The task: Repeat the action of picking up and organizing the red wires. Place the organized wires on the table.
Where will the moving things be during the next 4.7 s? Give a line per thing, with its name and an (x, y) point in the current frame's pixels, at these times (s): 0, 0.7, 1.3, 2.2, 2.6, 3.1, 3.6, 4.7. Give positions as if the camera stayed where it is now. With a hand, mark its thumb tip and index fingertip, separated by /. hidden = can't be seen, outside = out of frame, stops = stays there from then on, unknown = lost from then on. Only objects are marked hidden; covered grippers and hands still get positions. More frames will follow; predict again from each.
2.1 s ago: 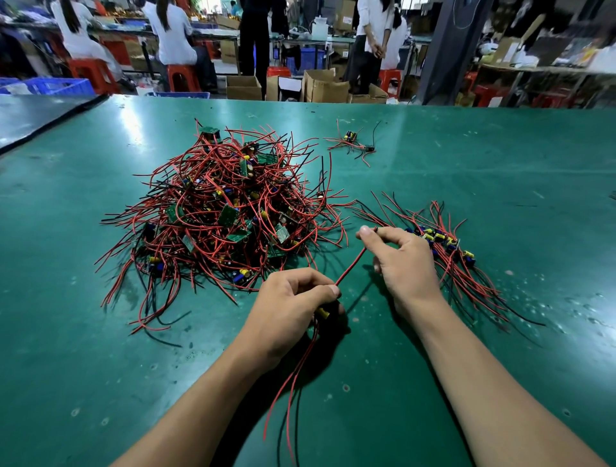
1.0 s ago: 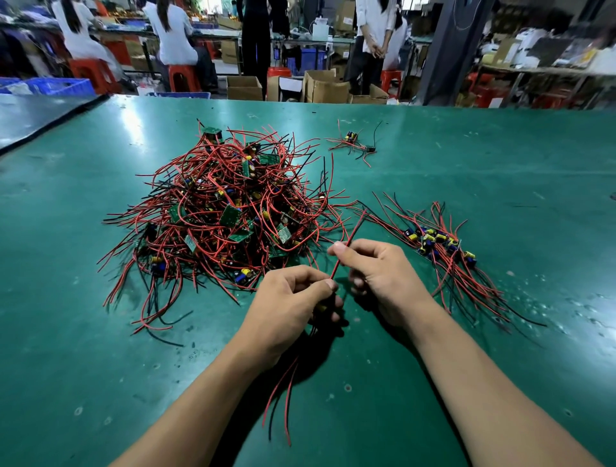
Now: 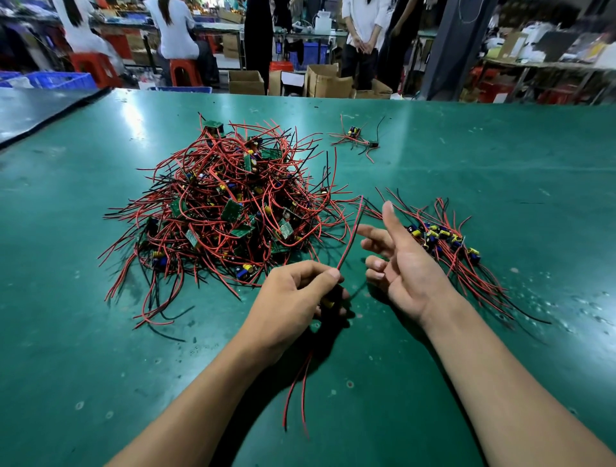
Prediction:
small circuit board with red and black wires: (330, 300) (315, 247) (347, 245) (338, 294) (323, 297) (327, 297) (327, 304) (335, 266)
left hand: (334, 267)/(344, 282) (310, 234)/(302, 226) (329, 259)/(332, 263) (339, 279)/(344, 281) (333, 275)/(338, 283) (337, 281)/(341, 289) (337, 290)/(341, 295) (299, 233)/(335, 251)
right hand: (385, 204)/(354, 229) (315, 273)/(307, 264) (349, 227)/(346, 245) (324, 256)/(326, 262) (332, 237)/(324, 255) (373, 218)/(359, 229) (373, 219)/(359, 223) (320, 269)/(333, 256)

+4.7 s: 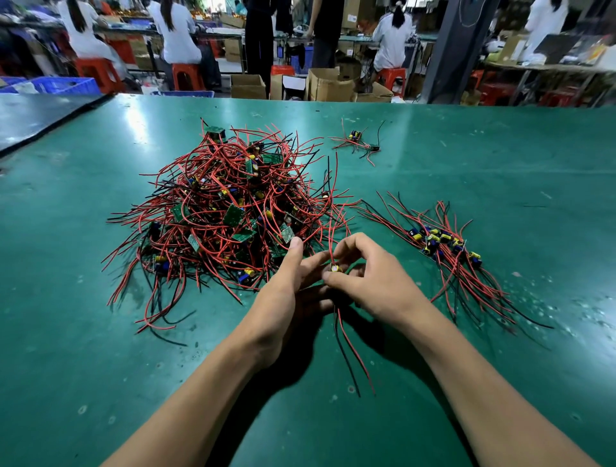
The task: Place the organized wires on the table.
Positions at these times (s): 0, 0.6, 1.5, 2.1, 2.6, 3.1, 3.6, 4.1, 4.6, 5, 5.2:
small circuit board with red and black wires: (336, 271) (372, 261) (419, 249) stops
small circuit board with red and black wires: hidden hidden hidden hidden (312, 245) (319, 255) (371, 223) (328, 261) (371, 226) (384, 231) (350, 265)
small circuit board with red and black wires: hidden hidden hidden hidden hidden hidden (342, 212) (320, 252) (324, 262) stops
left hand: (300, 238)/(336, 255) (305, 246)/(333, 254) (286, 238)/(271, 213) (297, 244)/(298, 227) (306, 243)/(318, 233) (313, 250)/(329, 244) (308, 250)/(304, 221) (323, 266)/(315, 242) (334, 271)/(332, 249) (305, 257)/(307, 249) (323, 261)/(315, 271)
right hand: (321, 274)/(334, 261) (369, 252)/(365, 247) (353, 258)/(351, 253) (345, 256)/(342, 246) (323, 267)/(325, 241) (323, 264)/(320, 239) (379, 217)/(366, 229) (331, 248)/(332, 267) (379, 216)/(358, 233) (389, 224)/(368, 223) (354, 258)/(333, 252)

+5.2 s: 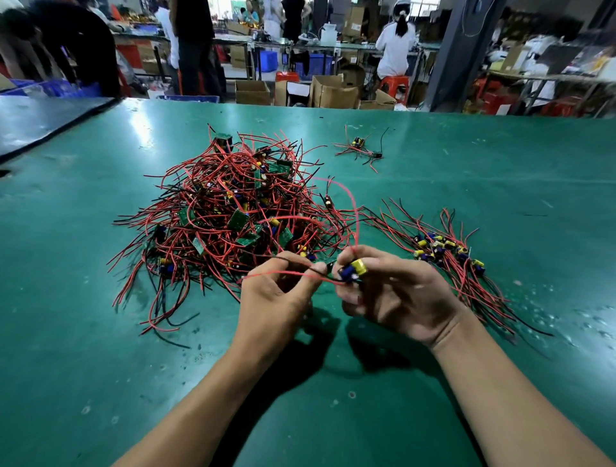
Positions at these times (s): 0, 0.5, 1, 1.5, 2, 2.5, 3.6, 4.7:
small circuit board with red and black wires: (352, 272) (348, 288) (342, 288) (342, 296) (337, 289) (334, 299) (331, 309) (328, 306)
left hand: (326, 267)/(318, 276) (340, 272)/(339, 272) (336, 276)/(331, 277) (336, 289)/(348, 287) (328, 286)/(342, 286) (334, 279)/(346, 294) (334, 283)/(342, 301) (331, 278)/(341, 290)
right hand: (357, 265)/(336, 259) (335, 274)/(330, 267) (338, 265)/(334, 258) (337, 267)/(323, 266) (344, 257)/(333, 264) (332, 274)/(324, 268) (364, 238)/(364, 237) (340, 271)/(340, 273)

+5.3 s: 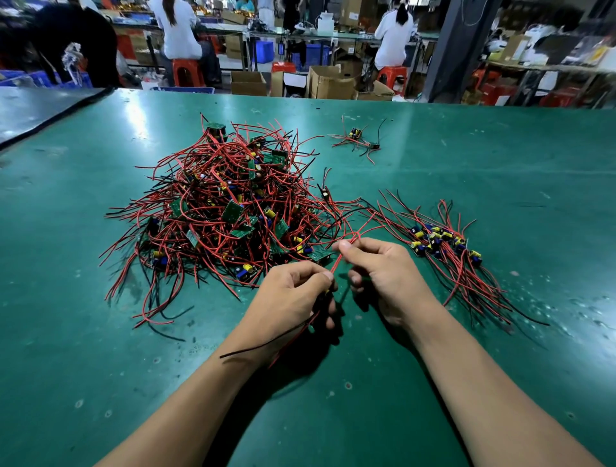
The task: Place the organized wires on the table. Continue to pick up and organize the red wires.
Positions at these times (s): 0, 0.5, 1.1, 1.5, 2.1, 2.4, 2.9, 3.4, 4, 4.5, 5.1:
small circuit board with red and black wires: (322, 301) (327, 307) (327, 307) (323, 303) (325, 287) (325, 268) (314, 251) (330, 288) (322, 291) (324, 298) (321, 293)
left hand: (327, 276)/(333, 291) (336, 281)/(341, 298) (334, 281)/(339, 298) (330, 280)/(335, 293) (322, 268)/(329, 253) (315, 259)/(330, 251) (308, 240)/(331, 239) (327, 267)/(340, 283) (326, 273)/(342, 280) (330, 272)/(340, 298) (323, 270)/(335, 286)
right hand: (340, 241)/(335, 249) (374, 224)/(372, 240) (373, 226)/(378, 235) (382, 214)/(371, 231) (329, 276)/(321, 268) (334, 259)/(333, 262) (353, 257)/(332, 267) (326, 274)/(309, 268) (331, 255)/(323, 260) (324, 266)/(314, 274) (348, 245)/(342, 249)

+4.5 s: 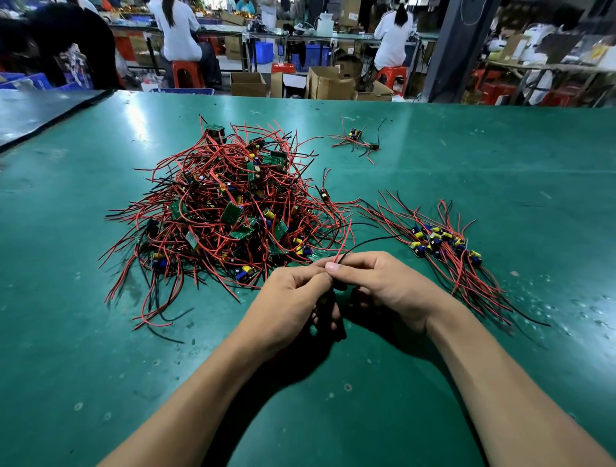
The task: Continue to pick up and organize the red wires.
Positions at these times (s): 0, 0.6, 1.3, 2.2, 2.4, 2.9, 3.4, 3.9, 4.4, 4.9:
small circuit board with red and black wires: (323, 299) (320, 293) (325, 296) (321, 305) (322, 305) (323, 305) (324, 306) (328, 312) (324, 298) (326, 306)
left hand: (330, 273)/(340, 298) (322, 271)/(335, 287) (327, 275)/(340, 293) (336, 281)/(344, 302) (336, 281)/(346, 302) (336, 281)/(345, 303) (337, 284)/(345, 305) (340, 292)/(346, 316) (330, 277)/(345, 292) (336, 288)/(344, 309)
right hand: (324, 267)/(313, 274) (347, 246)/(341, 250) (331, 255)/(324, 259) (372, 217)/(368, 237) (377, 216)/(367, 231) (385, 214)/(373, 228) (394, 211)/(387, 226) (377, 221)/(378, 241) (327, 263)/(321, 271) (373, 229)/(367, 233)

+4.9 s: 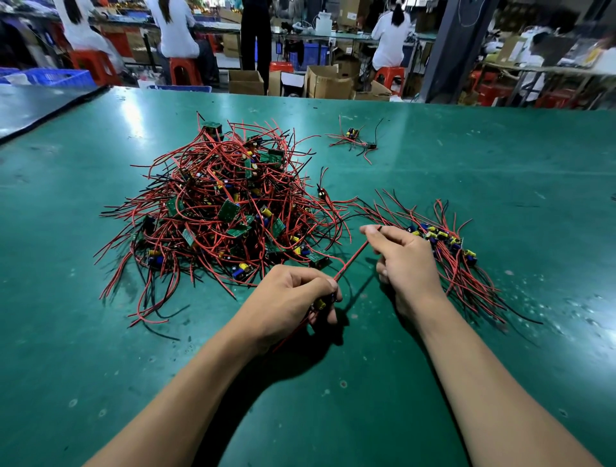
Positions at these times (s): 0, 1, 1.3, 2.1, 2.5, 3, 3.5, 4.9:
small circuit board with red and black wires: (322, 302) (332, 264) (344, 258) (404, 249) (407, 247) stops
small circuit board with red and black wires: (321, 262) hidden hidden (324, 283) (317, 266) (323, 256) (429, 230) (320, 293)
left hand: (333, 285)/(340, 305) (321, 268)/(326, 243) (333, 275)/(334, 255) (323, 289)/(328, 273) (326, 271)/(325, 256) (321, 257)/(319, 254) (301, 240)/(324, 250) (324, 267)/(337, 278)
right hand: (370, 227)/(364, 231) (360, 244)/(360, 251) (332, 272)/(331, 263) (384, 253)/(402, 232) (363, 257)/(370, 248) (330, 250)/(320, 258) (409, 207)/(383, 200) (317, 257)/(320, 266)

